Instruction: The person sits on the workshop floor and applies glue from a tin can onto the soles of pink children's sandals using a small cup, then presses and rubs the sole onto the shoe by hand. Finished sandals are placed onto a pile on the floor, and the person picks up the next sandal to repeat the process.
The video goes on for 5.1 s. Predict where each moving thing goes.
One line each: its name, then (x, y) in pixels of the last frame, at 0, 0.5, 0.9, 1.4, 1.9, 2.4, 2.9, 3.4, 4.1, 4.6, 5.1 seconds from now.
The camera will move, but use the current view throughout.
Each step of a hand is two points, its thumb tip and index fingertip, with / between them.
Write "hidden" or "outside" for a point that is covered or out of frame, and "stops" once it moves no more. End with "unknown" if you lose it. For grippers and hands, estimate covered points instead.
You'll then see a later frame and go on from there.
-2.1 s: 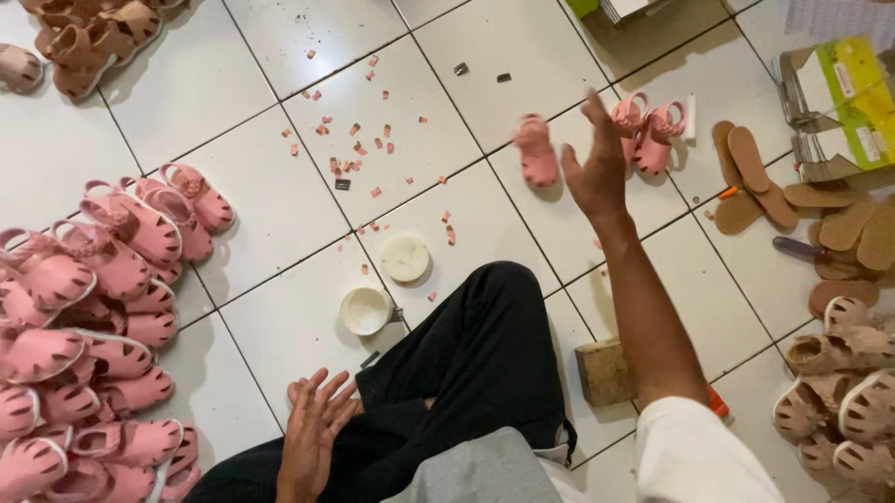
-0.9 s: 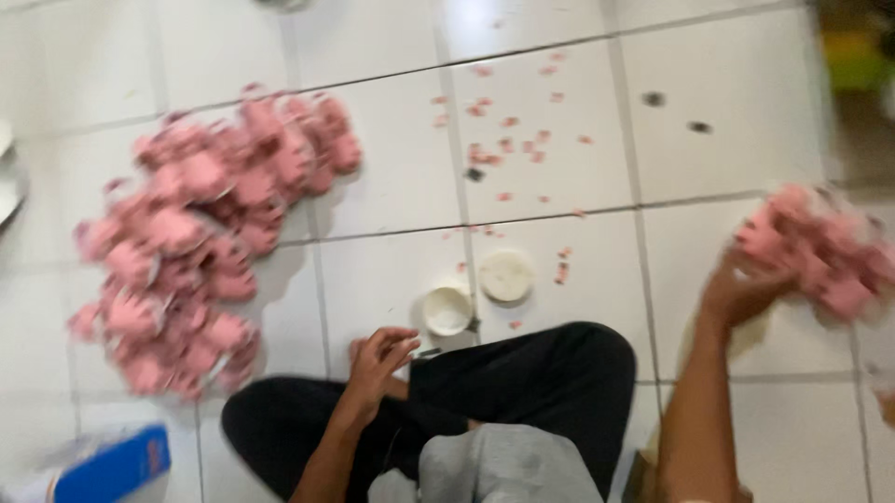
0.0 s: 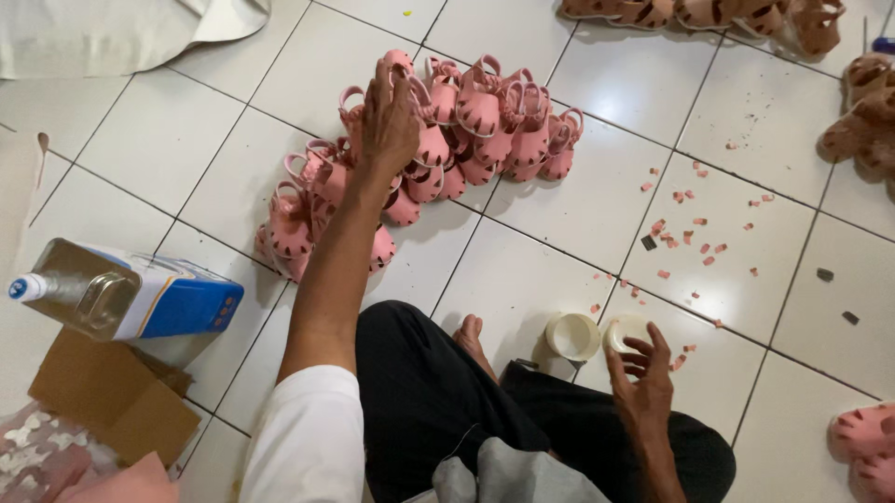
pink child's sandal: (427, 129) (438, 132) (571, 331) (555, 364) (551, 364) (514, 348) (527, 356) (538, 374) (539, 395) stops
left hand: (411, 108)/(406, 65) (441, 128)/(446, 106) (548, 329)/(545, 277) (535, 331)/(558, 320) (554, 380)/(564, 337) (516, 353)/(518, 326) (524, 363)/(530, 330) (536, 384)/(548, 350) (539, 405)/(559, 368) stops
right hand: (611, 353)/(654, 324) (581, 350)/(620, 314) (580, 356)/(633, 312) (585, 388)/(652, 377) (578, 349)/(619, 309) (551, 348)/(574, 321) (555, 351)/(572, 340) (599, 383)/(578, 354) (602, 383)/(573, 361) (589, 394)/(574, 379) (617, 381)/(603, 352)

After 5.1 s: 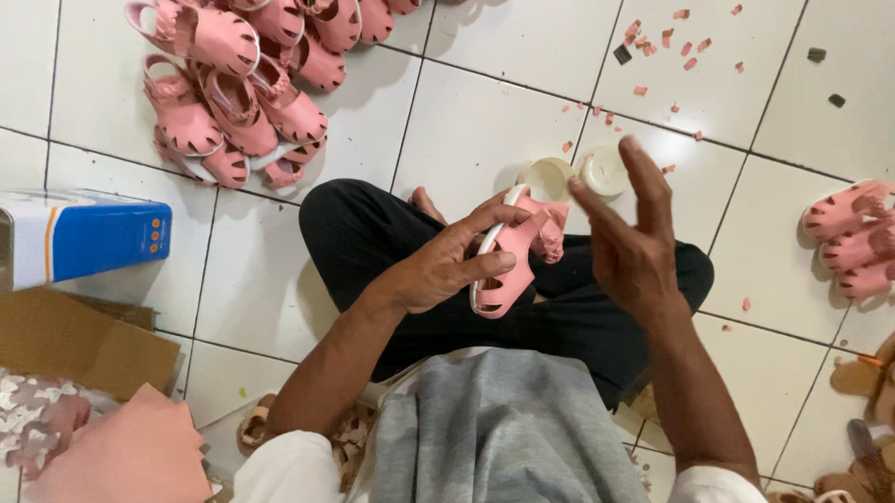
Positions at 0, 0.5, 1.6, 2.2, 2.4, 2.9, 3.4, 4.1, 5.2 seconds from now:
pink child's sandal: (510, 251) (520, 232) (447, 177) (461, 156) (466, 150) (464, 165) (464, 171) (454, 179) (473, 184)
left hand: (512, 260)/(531, 216) (516, 238)/(517, 174) (424, 155)/(455, 151) (447, 147)/(450, 152) (456, 144)/(453, 144) (458, 163)/(451, 155) (457, 168)/(447, 160) (445, 171)/(444, 167) (476, 185)/(459, 170)
right hand: (595, 214)/(577, 185) (566, 221)/(611, 176) (527, 210)/(546, 176) (538, 219)/(547, 211) (532, 248)/(527, 217) (506, 232)/(497, 194) (495, 231)/(499, 212) (525, 203)/(543, 177) (502, 247)/(509, 235)

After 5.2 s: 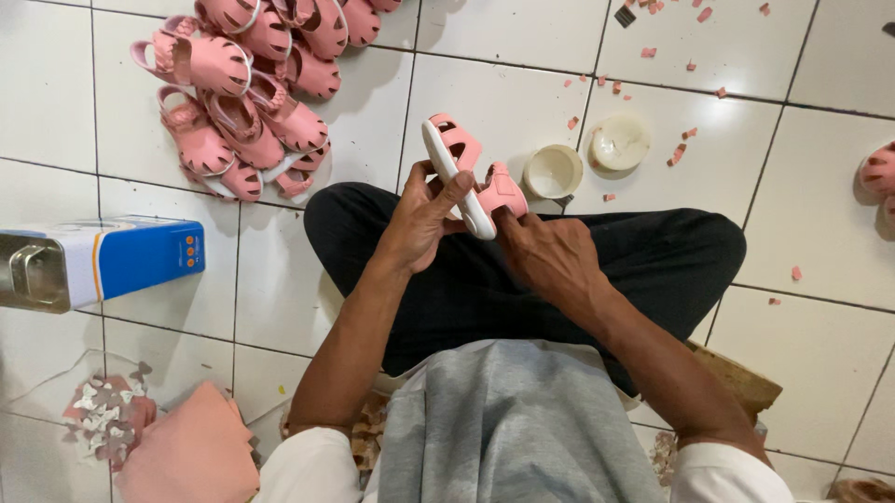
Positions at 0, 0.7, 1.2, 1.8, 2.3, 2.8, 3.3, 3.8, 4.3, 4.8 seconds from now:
pink child's sandal: (468, 175) (474, 190) (518, 229) (744, 148) (835, 123) (882, 115) stops
pink child's sandal: (228, 13) (228, 13) (228, 13) (228, 13) (228, 13) (228, 13) (228, 13) (228, 13) outside (489, 112)
left hand: (464, 175)/(455, 162) (481, 211)/(455, 164) (510, 214)/(509, 174) (523, 183)/(520, 160) (463, 179)/(470, 175) (458, 179)/(463, 178) (553, 157)/(559, 142) (423, 84)/(416, 52) outside (494, 128)/(462, 69)
right hand: (505, 236)/(510, 222) (533, 210)/(554, 168) (530, 241)/(541, 194) (741, 153)/(798, 104) (768, 159)/(887, 157) (825, 130)/outside (658, 151)/(719, 103) (584, 127)/(657, 64) (567, 161)/(631, 89) (528, 156)/(591, 84)

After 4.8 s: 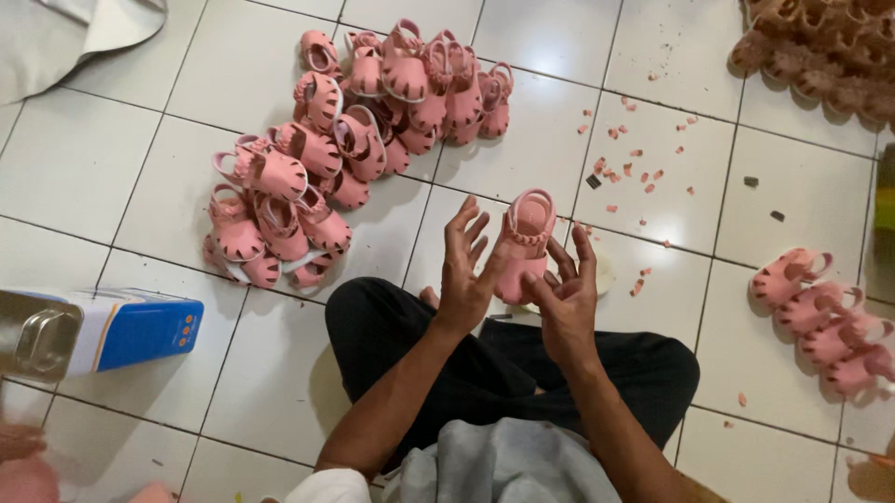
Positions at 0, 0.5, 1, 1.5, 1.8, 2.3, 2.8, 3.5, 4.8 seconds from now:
pink child's sandal: (523, 249) (528, 268) (522, 293) (467, 281) (471, 287) (500, 302) (507, 318) (509, 321) (499, 287)
left hand: (506, 253)/(482, 207) (538, 293)/(526, 237) (524, 310)/(526, 271) (474, 293)/(467, 257) (478, 297)/(473, 262) (509, 318)/(509, 275) (519, 341)/(523, 291) (519, 342)/(527, 291) (501, 323)/(489, 259)
right hand: (528, 277)/(575, 229) (546, 279)/(572, 242) (562, 269)/(590, 240) (520, 281)/(538, 250) (515, 280)/(532, 260) (573, 319)/(548, 280) (561, 337)/(541, 284) (573, 324)/(552, 275) (538, 288)/(547, 258)

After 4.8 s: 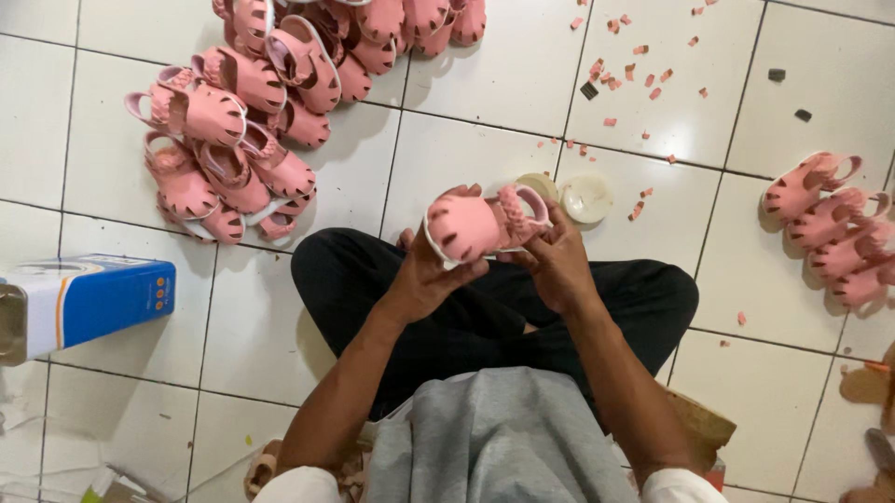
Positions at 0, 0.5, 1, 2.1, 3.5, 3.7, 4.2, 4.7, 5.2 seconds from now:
pink child's sandal: (482, 225) (430, 188) (444, 177) (458, 196) (451, 200) (464, 208) (459, 216) (497, 297) (549, 261)
left hand: (482, 268)/(464, 197) (423, 200)/(425, 183) (436, 181)/(435, 175) (449, 198)/(441, 188) (443, 205)/(432, 191) (457, 213)/(441, 193) (459, 224)/(437, 196) (449, 233)/(476, 220) (521, 231)/(510, 203)
right hand: (524, 223)/(534, 188) (509, 222)/(526, 196) (527, 251)/(528, 233) (489, 246)/(485, 226) (513, 279)/(504, 248) (490, 267)/(488, 237) (499, 277)/(499, 258) (511, 275)/(529, 235) (553, 267)/(577, 222)

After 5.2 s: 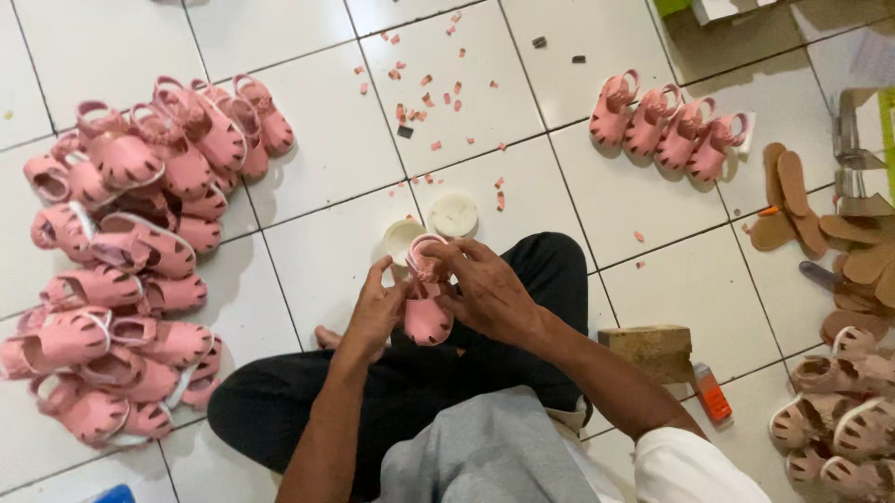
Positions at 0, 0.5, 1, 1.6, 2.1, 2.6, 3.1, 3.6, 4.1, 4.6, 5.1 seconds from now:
pink child's sandal: (428, 292) (543, 123) (562, 106) (579, 87) (574, 94) stops
pink child's sandal: (120, 148) (120, 148) (120, 148) (120, 148) (120, 148) (119, 145) (346, 221) (400, 282) (385, 301) (388, 300) (362, 305)
left hand: (410, 275)/(395, 253) (377, 280)/(385, 270) (363, 284)/(376, 280) (365, 286)/(373, 281) (263, 237)/(266, 235) (171, 171)/(102, 120) (388, 272)/(336, 221) (374, 265)/(394, 243) (384, 292)/(365, 244) (399, 299)/(383, 258) (374, 313)/(364, 283)
right hand: (440, 293)/(426, 249) (545, 131)/(549, 104) (534, 136)/(596, 99) (549, 143)/(598, 105) (490, 200)/(504, 166) (480, 242)/(495, 200) (380, 215)/(389, 170) (427, 258)/(456, 182) (401, 279)/(393, 238) (394, 292)/(376, 256) (418, 262)/(418, 224)

